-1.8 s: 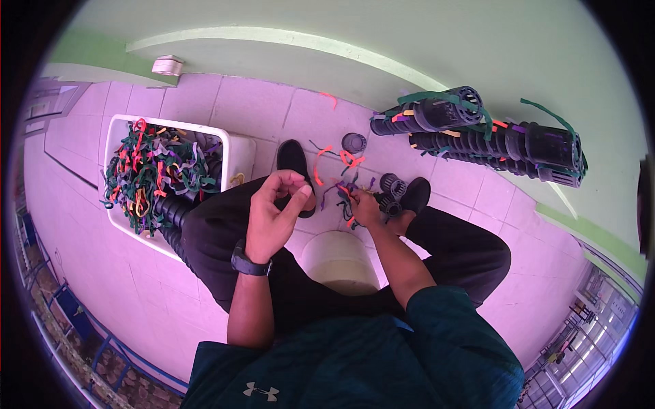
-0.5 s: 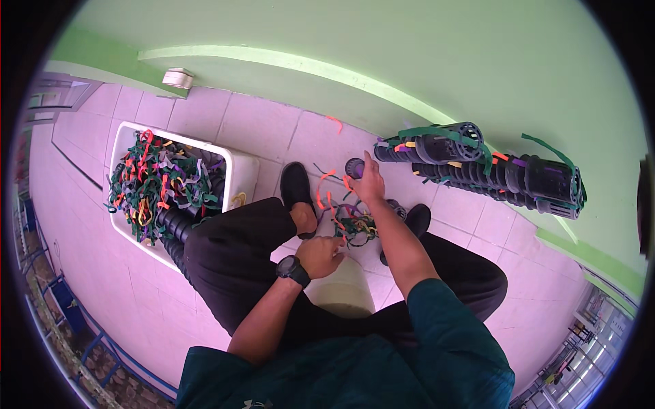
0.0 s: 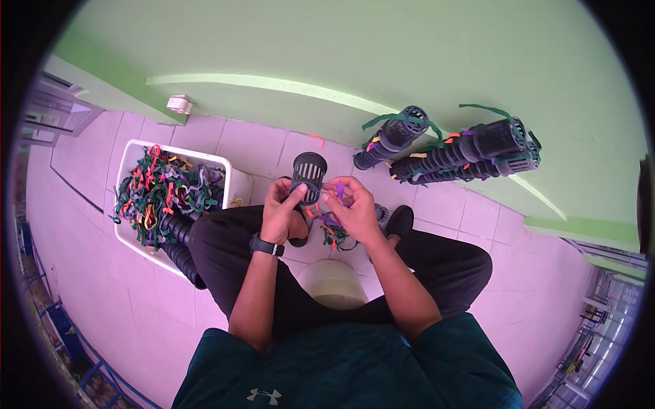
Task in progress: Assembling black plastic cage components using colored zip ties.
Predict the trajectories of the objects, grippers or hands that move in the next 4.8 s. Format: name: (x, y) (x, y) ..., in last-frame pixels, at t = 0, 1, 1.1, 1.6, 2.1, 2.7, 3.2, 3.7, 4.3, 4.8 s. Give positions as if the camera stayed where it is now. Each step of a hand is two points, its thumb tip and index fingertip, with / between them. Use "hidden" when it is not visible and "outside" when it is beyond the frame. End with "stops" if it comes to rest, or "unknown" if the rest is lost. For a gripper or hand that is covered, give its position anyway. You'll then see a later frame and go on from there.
black slotted plastic cup: (308, 176) (310, 231) (311, 231) (315, 235) (321, 237) (327, 245) (334, 243) stops
purple fabric strip: (337, 201) (390, 275) (393, 276) (412, 295) (417, 288) (414, 287) (419, 287) (411, 294) (415, 279) (406, 288)
left hand: (300, 186)/(294, 182) (309, 292)/(321, 249) (311, 292)/(321, 249) (324, 298)/(331, 259) (324, 295)/(333, 252) (333, 303)/(344, 259) (342, 297)/(354, 262) (346, 301)/(358, 260) (344, 288)/(355, 254) (338, 289)/(352, 256)
right hand: (323, 199)/(330, 185) (391, 284)/(383, 267) (394, 285)/(387, 269) (399, 291)/(399, 283) (401, 291)/(403, 281) (399, 290)/(402, 282) (404, 286)/(409, 275) (401, 292)/(407, 279) (405, 276)/(408, 265) (399, 286)/(406, 275)

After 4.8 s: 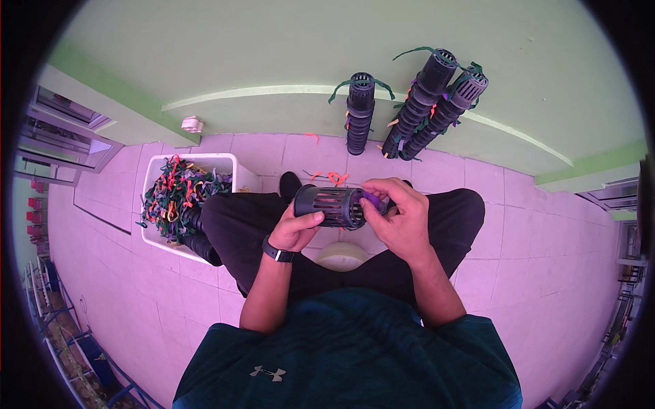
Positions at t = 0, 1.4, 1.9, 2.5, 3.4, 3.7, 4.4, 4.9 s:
black slotted plastic cup: (330, 207) (324, 203) (321, 202) (320, 200) (343, 169) (366, 84) (361, 83) (361, 83)
purple fabric strip: (372, 200) (364, 199) (363, 207) (345, 222) (334, 181) (349, 81) (355, 76) (355, 76)
black slotted plastic cup: hidden hidden hidden (375, 190) (375, 190) (375, 190) (375, 190) (333, 177)
left hand: (316, 217)/(329, 192) (310, 199)/(322, 191) (304, 197)/(318, 189) (308, 198)/(315, 188) (313, 180)/(313, 183) (275, 154)/(274, 150) (288, 180)/(286, 179) (295, 183)/(286, 181)
right hand: (367, 201)/(367, 186) (374, 190)/(365, 184) (351, 207)/(346, 201) (339, 205)/(331, 206) (340, 188)/(353, 167) (359, 94)/(383, 69) (378, 164)/(390, 152) (339, 178)/(346, 173)

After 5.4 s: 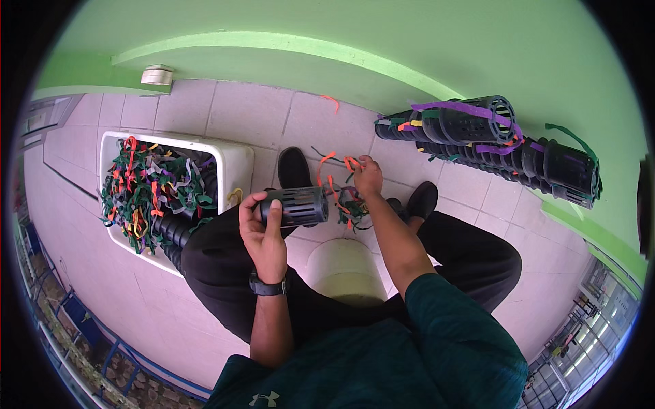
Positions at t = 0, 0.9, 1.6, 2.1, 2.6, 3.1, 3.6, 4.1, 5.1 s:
black slotted plastic cup: (295, 207) (335, 251) (317, 329) (369, 322) (393, 332) (396, 329) (397, 329) (379, 335) (375, 292)
orange fabric strip: (351, 165) (353, 226) (452, 320) (457, 348) (456, 375) (471, 366) (453, 349) (432, 363) (456, 364)
left hand: (276, 204)/(266, 194) (343, 205)/(355, 213) (330, 336)/(320, 320) (344, 354)/(359, 316) (377, 362)/(394, 321) (376, 358)/(401, 309) (387, 355)/(408, 327) (356, 352)/(379, 307) (360, 304)/(379, 274)
right hand: (355, 167)/(359, 160) (381, 252)/(376, 246) (456, 304)/(450, 295) (450, 340)/(448, 327) (454, 359)/(460, 359) (452, 356)/(455, 350) (431, 340)/(450, 322) (399, 355)/(415, 342) (484, 339)/(481, 333)

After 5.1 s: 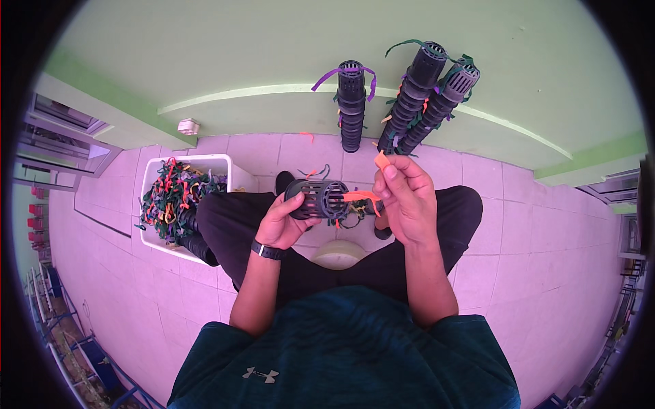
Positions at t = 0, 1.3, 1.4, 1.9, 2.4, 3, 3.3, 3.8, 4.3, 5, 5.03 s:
black slotted plastic cup: (317, 199) (311, 194) (312, 194) (316, 199) (314, 202) (336, 184) (336, 178) (360, 60) (343, 69) stops
orange fabric strip: (366, 194) (330, 197) (332, 197) (335, 201) (333, 208) (338, 199) (341, 193) (344, 60) (335, 63) stops
black slotted plastic cup: (372, 206) (372, 206) (372, 206) (372, 206) (372, 206) (372, 206) (372, 206) (372, 206) (372, 206) (298, 187) (291, 188)
left hand: (297, 192)/(314, 181) (294, 193)/(306, 179) (295, 193)/(306, 179) (301, 198)/(312, 189) (303, 203)/(310, 191) (317, 206)/(307, 201) (321, 202)/(317, 201) (256, 160)/(261, 152) (254, 169)/(254, 165) (278, 165)/(275, 167) (277, 163)/(276, 166)
right hand: (388, 172)/(377, 164) (330, 199)/(320, 202) (330, 196)/(321, 200) (334, 200)/(324, 202) (331, 210)/(322, 209) (330, 215)/(331, 200) (329, 209)/(331, 194) (351, 75)/(375, 47) (358, 117)/(370, 98) (313, 171)/(310, 160) (299, 174)/(294, 163)

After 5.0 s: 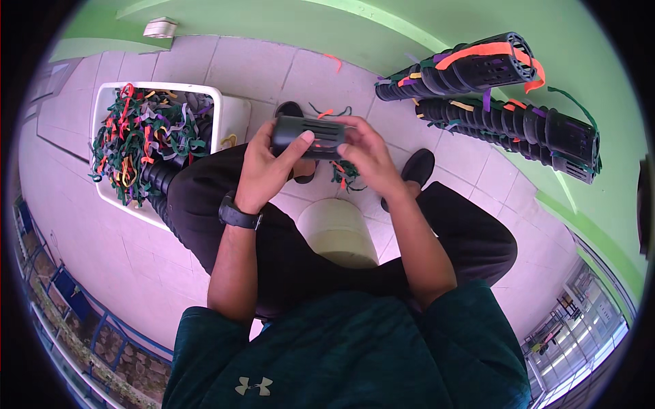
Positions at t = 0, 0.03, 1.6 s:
black slotted plastic cup: (309, 138) (301, 140) (315, 181)
left hand: (305, 137)/(296, 131) (305, 135)/(297, 131) (293, 264)/(315, 217)
right hand: (349, 146)/(345, 122) (331, 151)/(323, 125) (407, 256)/(398, 239)

